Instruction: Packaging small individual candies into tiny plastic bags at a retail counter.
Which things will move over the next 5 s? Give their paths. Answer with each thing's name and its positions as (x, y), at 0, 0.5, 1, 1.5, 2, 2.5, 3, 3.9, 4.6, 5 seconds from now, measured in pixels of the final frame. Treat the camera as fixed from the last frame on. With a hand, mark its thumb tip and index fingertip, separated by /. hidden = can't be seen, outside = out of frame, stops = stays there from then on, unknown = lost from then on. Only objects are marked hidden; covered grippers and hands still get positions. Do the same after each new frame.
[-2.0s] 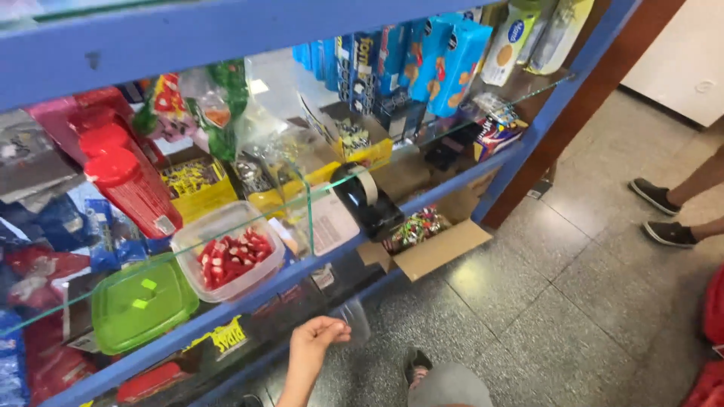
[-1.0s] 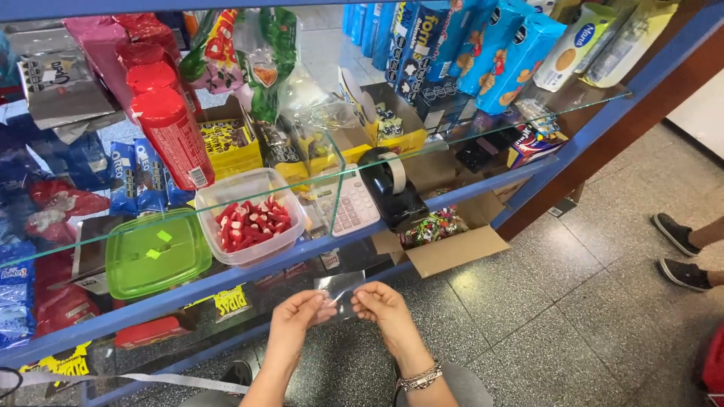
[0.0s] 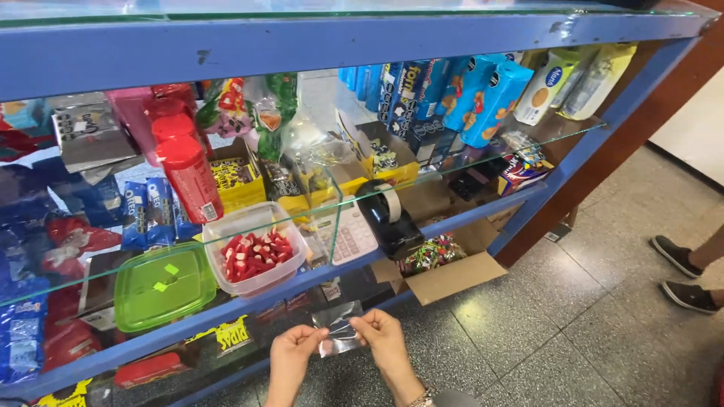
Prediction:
small clear plastic bag: (338, 328) (340, 331) (328, 319) (322, 332) (333, 329) (334, 333) (318, 344) (324, 335) (327, 367) (330, 375)
left hand: (326, 331)/(327, 336) (318, 333)/(324, 329) (309, 329)/(317, 322) (318, 332)/(313, 343) (319, 337)/(320, 334) (318, 335)/(322, 331) (323, 341)/(315, 343) (323, 340)/(315, 338) (324, 355)/(322, 354) (329, 365)/(332, 365)
right hand: (352, 321)/(356, 328) (354, 317)/(355, 322) (345, 324)/(345, 321) (337, 328)/(334, 322) (346, 323)/(344, 321) (344, 323)/(343, 319) (318, 343)/(321, 337) (344, 327)/(347, 324) (349, 347)/(335, 353) (342, 360)/(341, 368)

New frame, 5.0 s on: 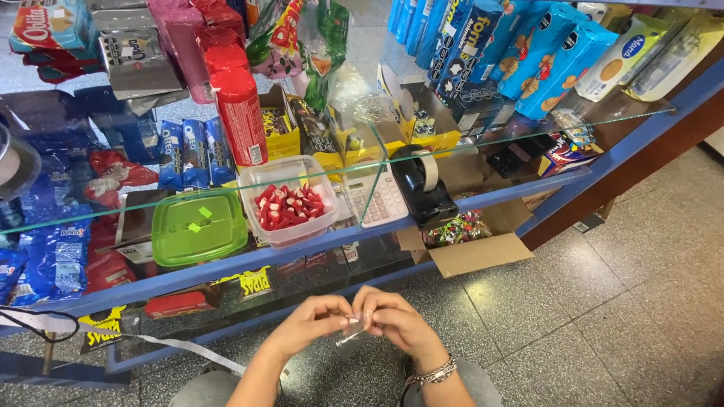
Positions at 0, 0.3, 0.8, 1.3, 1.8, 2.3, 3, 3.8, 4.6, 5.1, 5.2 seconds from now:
small clear plastic bag: (351, 331) (348, 330) (349, 331) (360, 351) (345, 304) (333, 287) (350, 263) stops
left hand: (351, 322)/(353, 322) (345, 314)/(345, 324) (337, 300)/(343, 312) (334, 325)/(346, 339) (336, 311)/(345, 316) (324, 294)/(331, 291) (266, 212)/(276, 202) (294, 185)/(295, 177) (226, 222)/(222, 222) (273, 170)/(279, 188) (264, 185)/(274, 193)
right hand: (364, 319)/(363, 325) (360, 316)/(362, 329) (361, 320)/(356, 332) (359, 321)/(358, 335) (364, 295)/(353, 287) (344, 299)/(340, 298) (350, 281)/(347, 280) (351, 275)/(348, 273) stops

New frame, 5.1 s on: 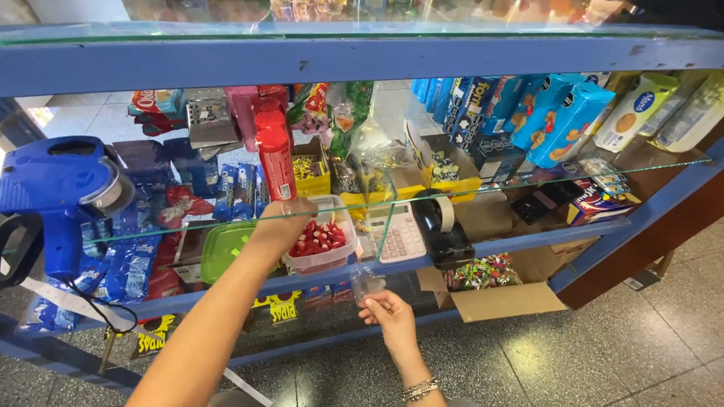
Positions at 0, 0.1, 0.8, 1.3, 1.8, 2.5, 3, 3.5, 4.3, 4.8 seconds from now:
small clear plastic bag: (368, 287) (368, 288) (367, 287) (364, 295) (372, 303) (361, 291) stops
red and white candy: hidden hidden hidden (360, 282) (362, 289) (365, 297) (367, 294) (366, 296) hidden hidden
red and white candy: hidden hidden hidden hidden hidden hidden hidden (336, 260) (367, 285) hidden
left hand: (304, 204)/(307, 220) (297, 218)/(306, 225) (318, 247)/(314, 238) (360, 285)/(360, 281) (373, 300)/(372, 300) (356, 285)/(352, 273) (285, 216)/(298, 227) (320, 255)/(327, 252) (365, 294)/(368, 290) (341, 253)/(343, 246)

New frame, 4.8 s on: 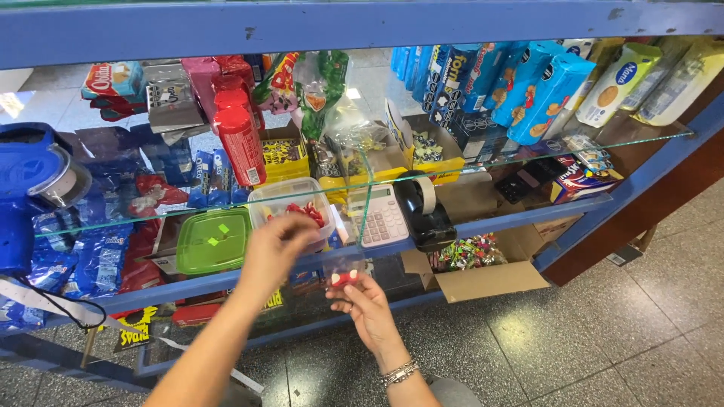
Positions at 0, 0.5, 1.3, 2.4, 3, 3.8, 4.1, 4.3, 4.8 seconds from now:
red and white candy: hidden hidden hidden hidden hidden (310, 220) (341, 253) (345, 261) hidden
left hand: (319, 236)/(321, 229) (298, 203)/(296, 208) (318, 261)/(328, 257) (332, 264)/(338, 263) (295, 209)/(307, 207) (303, 217)/(302, 200) (332, 252)/(340, 251) (335, 262)/(342, 260) (347, 270)/(341, 271)

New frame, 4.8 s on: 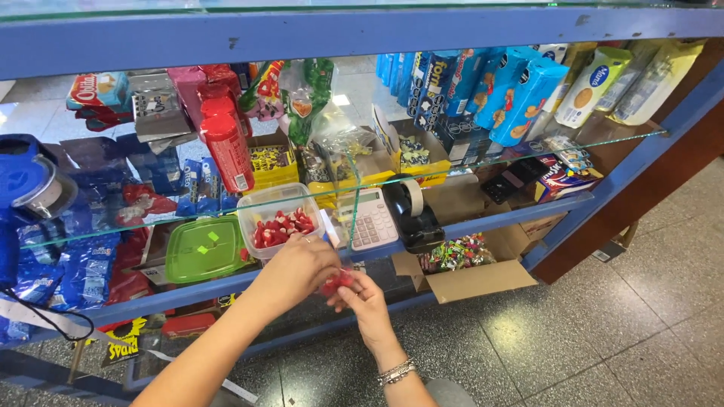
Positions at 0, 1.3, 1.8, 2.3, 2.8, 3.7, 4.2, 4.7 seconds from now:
small clear plastic bag: (337, 282) (339, 299) (341, 301) (347, 307) stops
left hand: (339, 273)/(333, 273) (330, 292)/(334, 291) (340, 305)/(339, 290) (335, 296)/(339, 297) (349, 315)/(341, 282) (359, 325)/(354, 306) (341, 304)/(350, 298) (332, 296)/(343, 290)
right hand: (338, 289)/(336, 273) (340, 307)/(342, 291) (345, 303)/(345, 288) (356, 301)/(350, 296) stops

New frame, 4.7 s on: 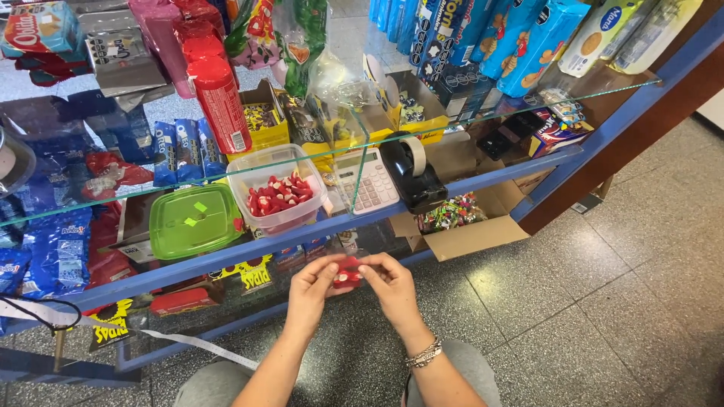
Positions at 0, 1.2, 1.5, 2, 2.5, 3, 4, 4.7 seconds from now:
small clear plastic bag: (346, 275) (350, 281) (349, 280) (353, 275) (349, 279) (348, 273) (362, 264) (367, 262)
left hand: (335, 265)/(345, 258) (338, 267)/(342, 260) (335, 271)/(342, 268) (327, 258)/(348, 254) (345, 270)/(354, 267) (340, 271)/(348, 266) (354, 264)/(359, 256) (359, 262)/(365, 257)
right hand: (361, 269)/(357, 264) (369, 266)/(364, 261) (370, 266)/(362, 260) (370, 267)/(360, 269) (369, 268)/(359, 276) (397, 252)/(381, 250) (431, 171)/(434, 181) (440, 191)/(440, 199)

